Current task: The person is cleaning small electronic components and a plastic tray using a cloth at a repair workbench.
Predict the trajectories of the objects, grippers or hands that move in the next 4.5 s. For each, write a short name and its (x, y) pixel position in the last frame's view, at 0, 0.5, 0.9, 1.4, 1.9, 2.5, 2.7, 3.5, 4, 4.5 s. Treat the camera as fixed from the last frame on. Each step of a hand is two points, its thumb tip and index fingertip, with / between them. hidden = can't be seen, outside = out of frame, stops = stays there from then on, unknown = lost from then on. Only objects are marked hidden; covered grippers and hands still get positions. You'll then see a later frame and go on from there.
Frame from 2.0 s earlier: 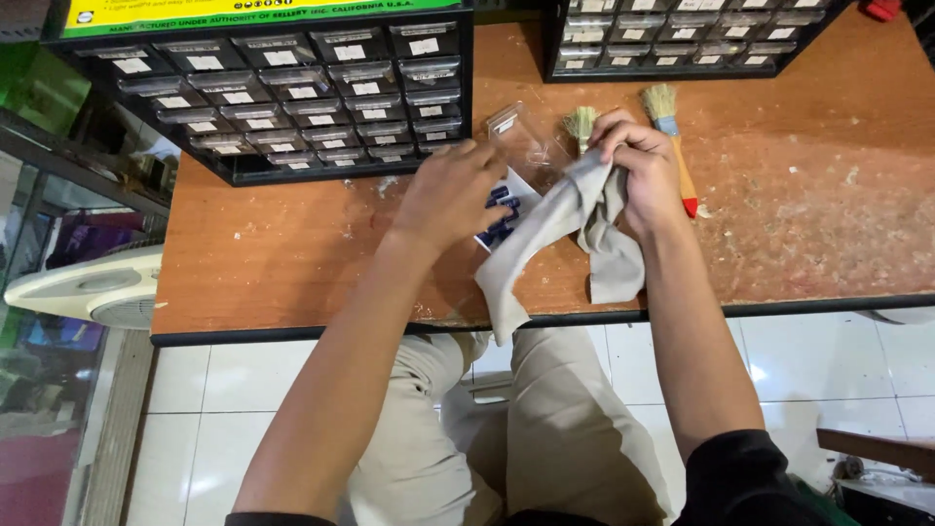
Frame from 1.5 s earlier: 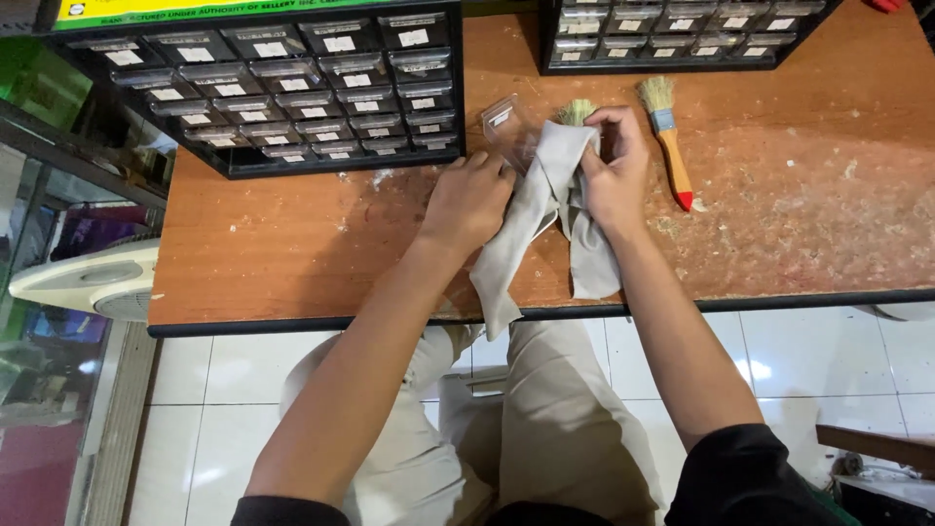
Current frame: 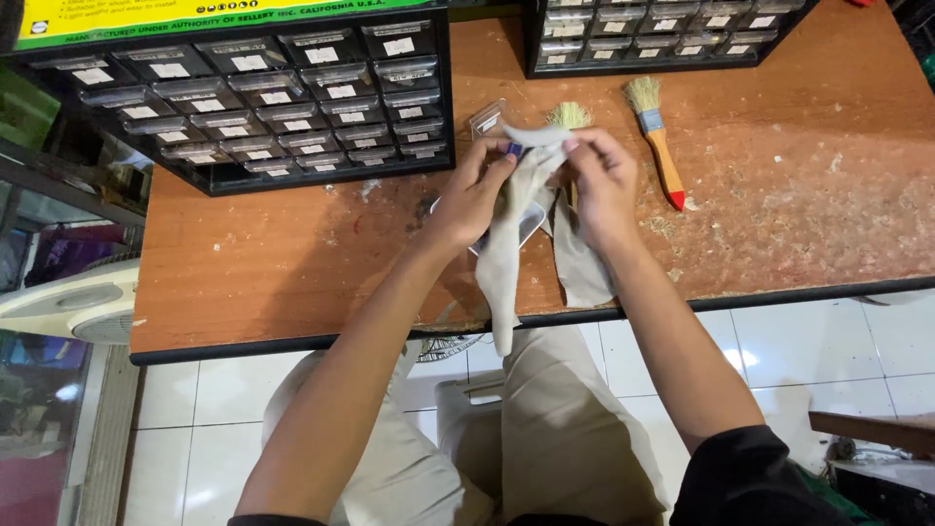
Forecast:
light grey cloth: (529, 212) (560, 223) (597, 229) (587, 198) (572, 202) (575, 173) (544, 216) (651, 177) (586, 183) (571, 186)
small blue capacitor: (514, 149) hidden hidden hidden hidden hidden hidden (510, 176) (511, 156) (525, 114)
left hand: (514, 159)/(519, 149) (501, 170)/(516, 192) (506, 170)/(519, 155) (527, 164)/(541, 198) (545, 193)/(570, 173) (529, 162)/(545, 144) (518, 169)/(531, 149) (520, 188)/(538, 157) (537, 156)/(537, 143) (545, 129)/(531, 108)
right hand: (570, 145)/(560, 139) (556, 163)/(560, 143) (562, 179)/(561, 166) (638, 178)/(581, 142) (564, 177)/(579, 155) (627, 107)/(634, 88) (547, 198)/(547, 200) (724, 80)/(701, 101) (599, 163)/(575, 112) (554, 144)/(551, 130)

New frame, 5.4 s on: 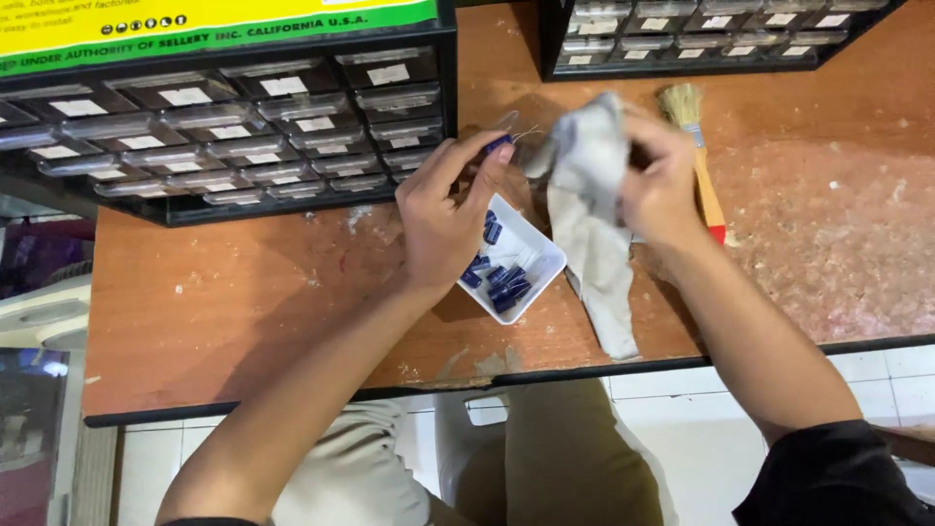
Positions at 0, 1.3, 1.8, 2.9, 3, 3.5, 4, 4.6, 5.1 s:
light grey cloth: (590, 205) (583, 203) (585, 210) (586, 209) (585, 206) (588, 209) (575, 239) (578, 227) (579, 221)
small blue capacitor: (498, 145) (496, 158) (535, 177) (539, 173) (537, 173) (514, 168) (495, 154) (534, 176) (538, 175)
left hand: (507, 156)/(503, 131) (504, 164)/(501, 147) (545, 181)/(535, 162) (542, 178)/(538, 159) (542, 178)/(538, 157) (521, 186)/(525, 147) (512, 167)/(523, 142) (528, 184)/(536, 189) (532, 186)/(531, 193)
right hand: (578, 160)/(576, 135) (556, 137)/(560, 150) (567, 142)/(564, 157) (567, 148)/(568, 153) (568, 144)/(570, 145) (572, 145)/(553, 171) (534, 191)/(545, 209) (533, 178)/(551, 205) (538, 178)/(532, 152)

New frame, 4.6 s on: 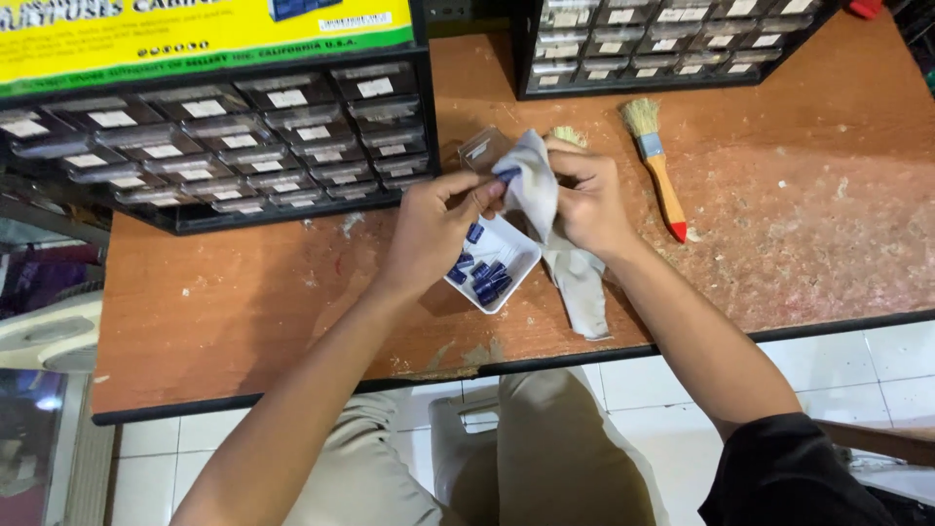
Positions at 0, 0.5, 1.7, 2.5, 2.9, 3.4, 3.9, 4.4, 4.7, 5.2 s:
light grey cloth: (546, 219) (548, 215) (555, 225) (561, 219) (550, 230) (536, 235) (537, 230) (539, 230) (562, 229) (536, 233)
small blue capacitor: (507, 177) (510, 175) (504, 177) (518, 181) (511, 180) (503, 178) (495, 177) (494, 186) (517, 197) (507, 193)
left hand: (502, 184)/(510, 189) (505, 184)/(506, 192) (489, 186)/(492, 178) (504, 192)/(503, 183) (500, 188)/(498, 197) (485, 200)/(483, 199) (486, 184)/(486, 178) (485, 192)/(486, 189) (502, 209)/(507, 207) (495, 201)/(487, 203)
right hand: (505, 177)/(523, 201) (510, 178)/(506, 157) (508, 194)/(512, 187) (531, 178)/(519, 154) (517, 191)/(511, 167) (503, 203)/(510, 184) (495, 196)/(507, 183) (505, 195)/(510, 182) (537, 190)/(532, 181) (500, 203)/(497, 177)

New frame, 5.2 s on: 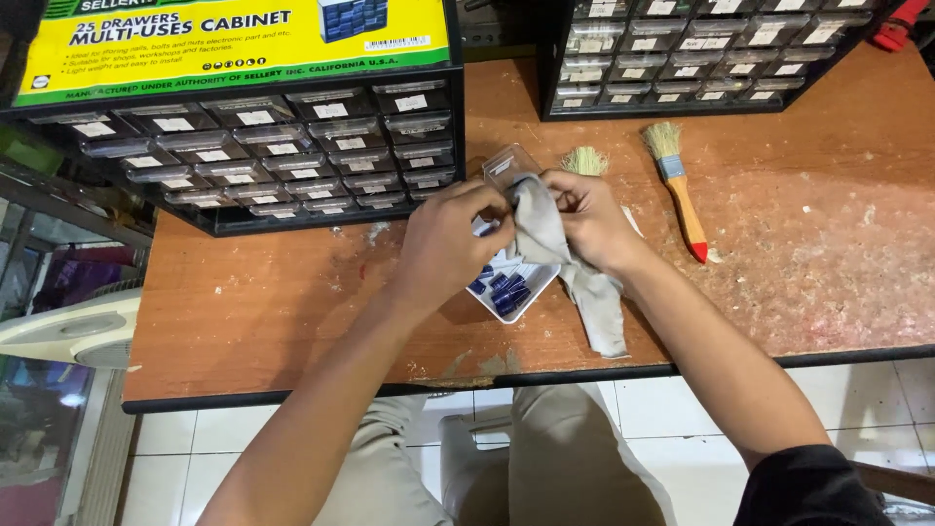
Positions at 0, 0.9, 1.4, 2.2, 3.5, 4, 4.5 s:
light grey cloth: (555, 248) (556, 253) (557, 246) (553, 252) (560, 252) (574, 243) (559, 245)
small blue capacitor: (529, 208) (515, 203) (512, 196) hidden hidden (527, 201) (520, 197)
left hand: (517, 216)/(509, 217) (503, 211)/(507, 204) (502, 206)/(503, 199) (498, 219)/(502, 210) (510, 205)/(510, 208) stops
right hand: (522, 218)/(519, 194) (520, 214)/(530, 197) (524, 200)/(525, 189) (525, 222)/(527, 195) (523, 212)/(525, 195) (545, 197)/(528, 182) (528, 213)/(526, 198)

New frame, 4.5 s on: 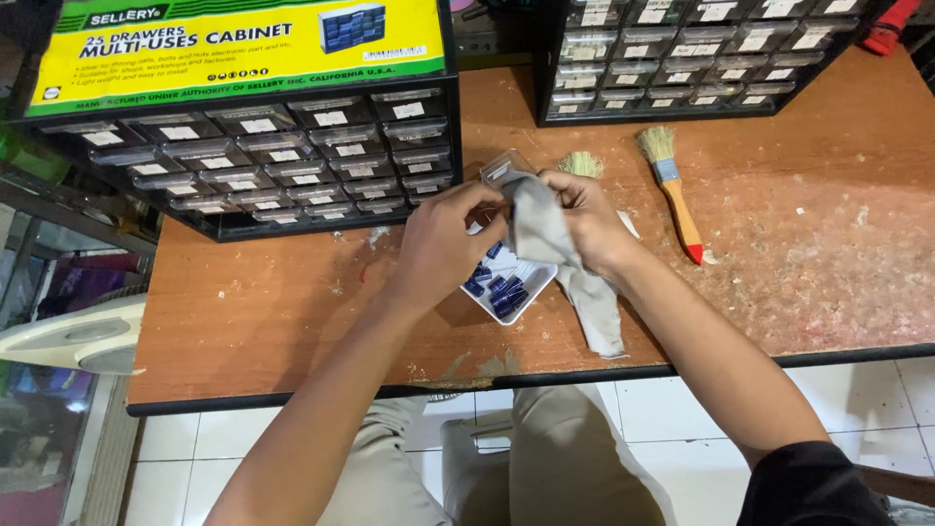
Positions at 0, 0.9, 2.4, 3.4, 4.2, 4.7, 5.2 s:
light grey cloth: (555, 248) (548, 250) (575, 245) (553, 262) (559, 247) (595, 211) (605, 209)
small blue capacitor: (517, 201) (505, 196) (529, 204) hidden hidden (492, 181) (498, 183)
left hand: (509, 212)/(506, 207) (498, 215)/(496, 205) (510, 211)/(512, 203) (510, 217)/(509, 205) (516, 210)/(511, 191) (497, 192)/(493, 177) (507, 206)/(523, 182)
right hand: (525, 217)/(522, 202) (522, 207)/(521, 183) (532, 201)/(525, 187) (513, 218)/(521, 203) (528, 196)/(535, 197) (614, 126)/(616, 124) (654, 112)/(649, 122)

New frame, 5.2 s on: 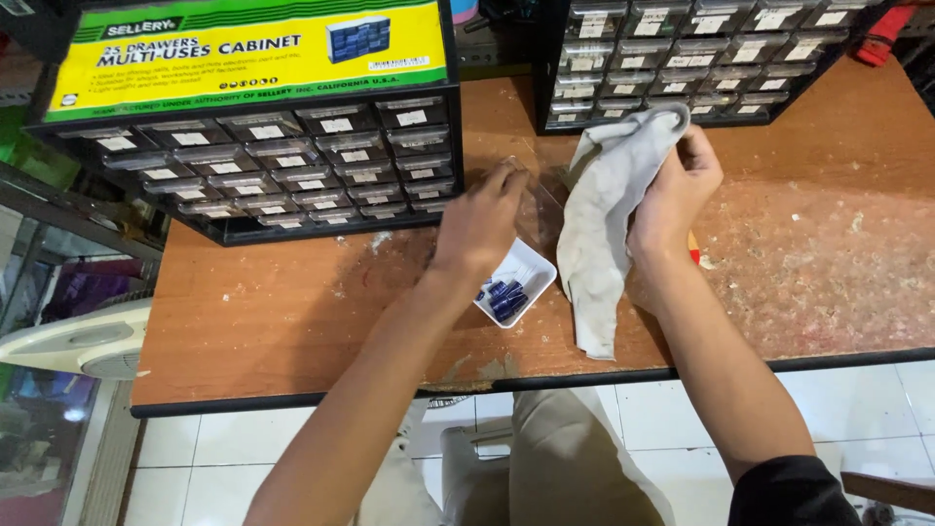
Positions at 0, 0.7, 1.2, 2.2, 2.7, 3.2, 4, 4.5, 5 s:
light grey cloth: (605, 213) (583, 227) (568, 243) (574, 244) stops
small blue capacitor: hidden hidden (519, 210) (547, 180) (545, 189) (534, 199) (539, 203) (534, 205) (532, 206)
small bunch of blue capacitors: hidden hidden (496, 203) (480, 207) (479, 209) (478, 212) (483, 214) hidden hidden
left hand: (509, 210)/(525, 188) (498, 252)/(506, 247) (496, 194)/(505, 173) (518, 182)/(508, 181) (531, 176)/(530, 191) (523, 189)/(526, 191) (524, 202)/(530, 204) (515, 205)/(515, 207) (517, 209)/(517, 206)
right hand: (652, 120)/(648, 129) (583, 150)/(591, 152) (552, 186)/(547, 183) (550, 179)/(563, 181) (547, 185)/(553, 182) (554, 201)/(545, 189) (554, 206)/(544, 195) (546, 208)/(540, 199) (541, 201)/(533, 190)

